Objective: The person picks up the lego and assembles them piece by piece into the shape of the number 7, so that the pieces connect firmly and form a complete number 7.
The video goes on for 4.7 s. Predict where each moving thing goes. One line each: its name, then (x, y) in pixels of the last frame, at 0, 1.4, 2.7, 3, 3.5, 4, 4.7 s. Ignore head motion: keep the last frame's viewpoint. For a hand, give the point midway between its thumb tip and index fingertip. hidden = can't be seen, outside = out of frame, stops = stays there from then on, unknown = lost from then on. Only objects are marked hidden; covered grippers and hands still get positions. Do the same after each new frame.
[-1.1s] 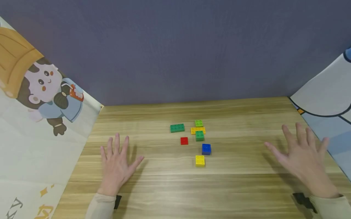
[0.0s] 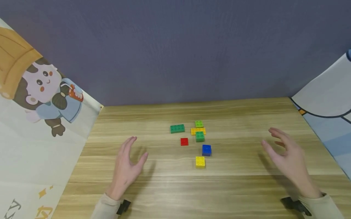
left hand: (141, 147) (178, 156) (205, 163) (206, 165) (204, 165) stops
right hand: (270, 137) (233, 143) (212, 150) (210, 152) stops

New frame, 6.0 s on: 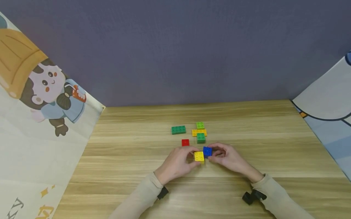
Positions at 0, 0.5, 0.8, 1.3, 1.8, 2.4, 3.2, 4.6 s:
yellow square brick: (199, 157) (199, 155) (199, 154) (200, 154) (201, 153) (203, 150) (206, 150) (208, 151)
blue square brick: (208, 151) (208, 152) (208, 152) (208, 152) (208, 153) (209, 154) (206, 158) (206, 159)
left hand: (203, 159) (203, 156) (202, 156) (204, 155) (204, 154) (207, 152) (210, 151) (211, 151)

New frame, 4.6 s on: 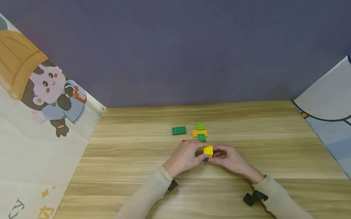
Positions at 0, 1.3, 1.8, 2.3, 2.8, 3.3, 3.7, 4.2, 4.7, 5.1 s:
right hand: (211, 157) (211, 157) (210, 156) (210, 156) (211, 157) (211, 159) (211, 158) (210, 158) (212, 154) (213, 146)

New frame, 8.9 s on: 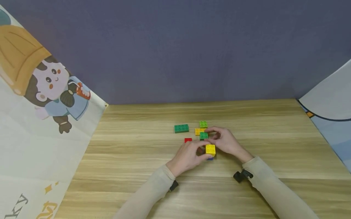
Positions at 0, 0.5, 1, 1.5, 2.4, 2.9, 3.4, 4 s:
tall green square brick: (204, 136) (205, 136) (207, 136) (209, 135) (213, 136) (213, 139) (213, 144) (212, 145)
right hand: (208, 137) (208, 136) (210, 136) (212, 135) (217, 135) (218, 138) (217, 144) (216, 145)

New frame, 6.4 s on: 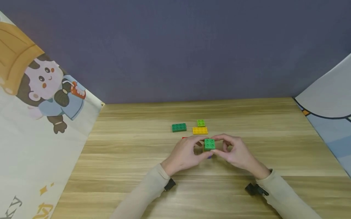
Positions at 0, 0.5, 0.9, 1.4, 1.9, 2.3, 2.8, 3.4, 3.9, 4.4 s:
right hand: (214, 147) (213, 149) (214, 149) (217, 135) (213, 130) (210, 129) (208, 129) stops

